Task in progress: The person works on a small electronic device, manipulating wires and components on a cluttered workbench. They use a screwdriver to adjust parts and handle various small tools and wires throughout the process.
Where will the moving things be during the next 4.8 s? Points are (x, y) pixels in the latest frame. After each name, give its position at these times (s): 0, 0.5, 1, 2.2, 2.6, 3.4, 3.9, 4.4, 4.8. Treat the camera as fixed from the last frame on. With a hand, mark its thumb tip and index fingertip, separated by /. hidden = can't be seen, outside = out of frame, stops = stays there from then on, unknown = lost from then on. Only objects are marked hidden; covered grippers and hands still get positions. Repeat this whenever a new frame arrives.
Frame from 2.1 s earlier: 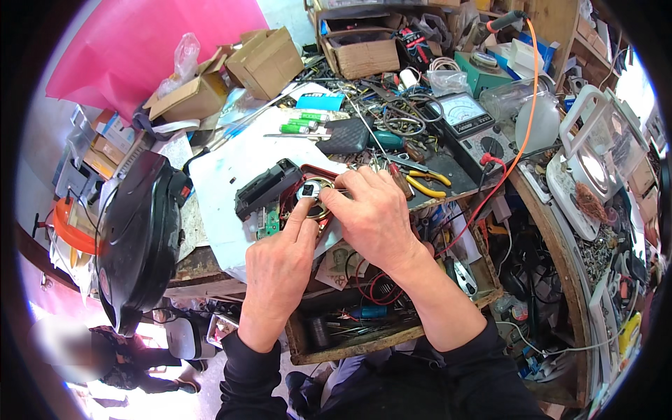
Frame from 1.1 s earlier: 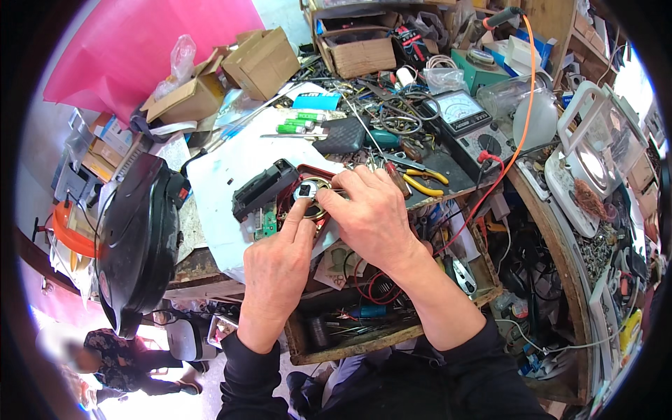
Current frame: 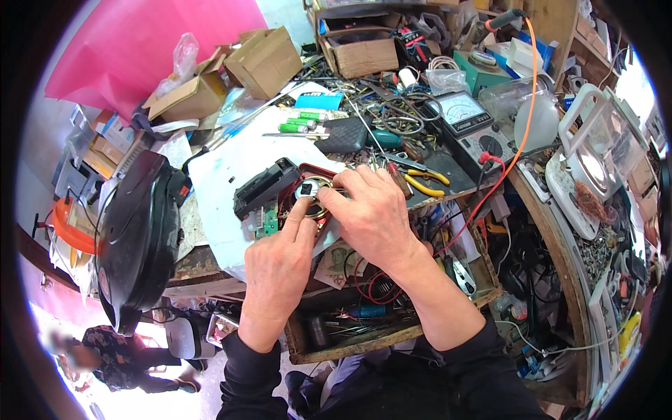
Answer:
left hand: (311, 235)/(303, 231) (310, 234)/(304, 233) (306, 235)/(304, 228) (302, 237)/(302, 228) (304, 237)/(304, 228) (307, 234)/(306, 229) (304, 227)/(307, 220) (301, 225)/(304, 218) (296, 259)/(300, 245)
right hand: (333, 204)/(334, 200) (334, 203)/(332, 197) (334, 203)/(331, 196) (334, 203)/(332, 196) (333, 204)/(330, 196) (369, 171)/(364, 162) (367, 170)/(369, 169) (414, 241)/(414, 238) (417, 272)/(419, 268)

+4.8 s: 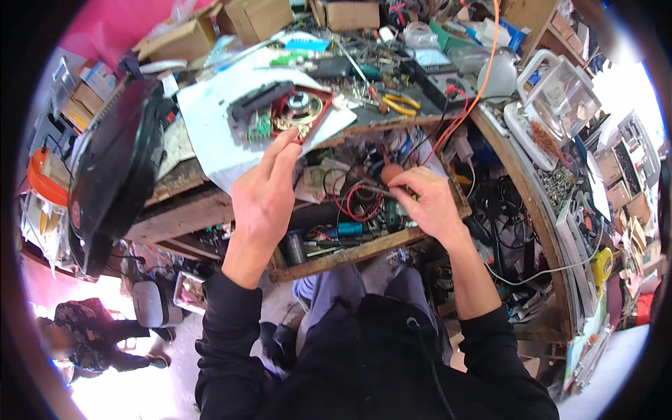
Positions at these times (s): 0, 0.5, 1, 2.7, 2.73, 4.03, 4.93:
left hand: (287, 162)/(294, 144) (305, 203)/(302, 204) (306, 205)/(302, 205) (310, 207)/(305, 207) (311, 207)/(306, 207) (310, 210)/(314, 199) (354, 177)/(356, 164)
right hand: (394, 192)/(396, 187) (375, 227)/(370, 222) (382, 247)/(368, 246) (365, 249)/(365, 244) (365, 248)/(365, 244) (361, 126)/(350, 126) (367, 97)/(373, 98)

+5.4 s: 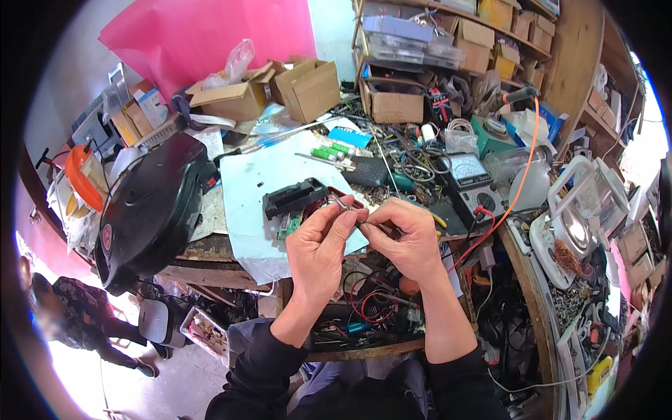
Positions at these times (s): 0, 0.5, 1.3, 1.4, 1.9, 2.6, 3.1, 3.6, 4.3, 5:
red radio casing with speaker: (323, 203) (331, 220) stops
small thin metal screwdriver: (344, 206) (315, 222) (321, 220) (320, 220) (322, 219) (321, 219) (321, 219) (322, 218) hidden hidden
left hand: (344, 210)/(347, 195) (308, 231)/(309, 218) (312, 228)/(313, 218) stops
right hand: (365, 227)/(369, 224) (366, 213)/(365, 201) (357, 221)/(357, 216) (356, 221)/(357, 216) unknown

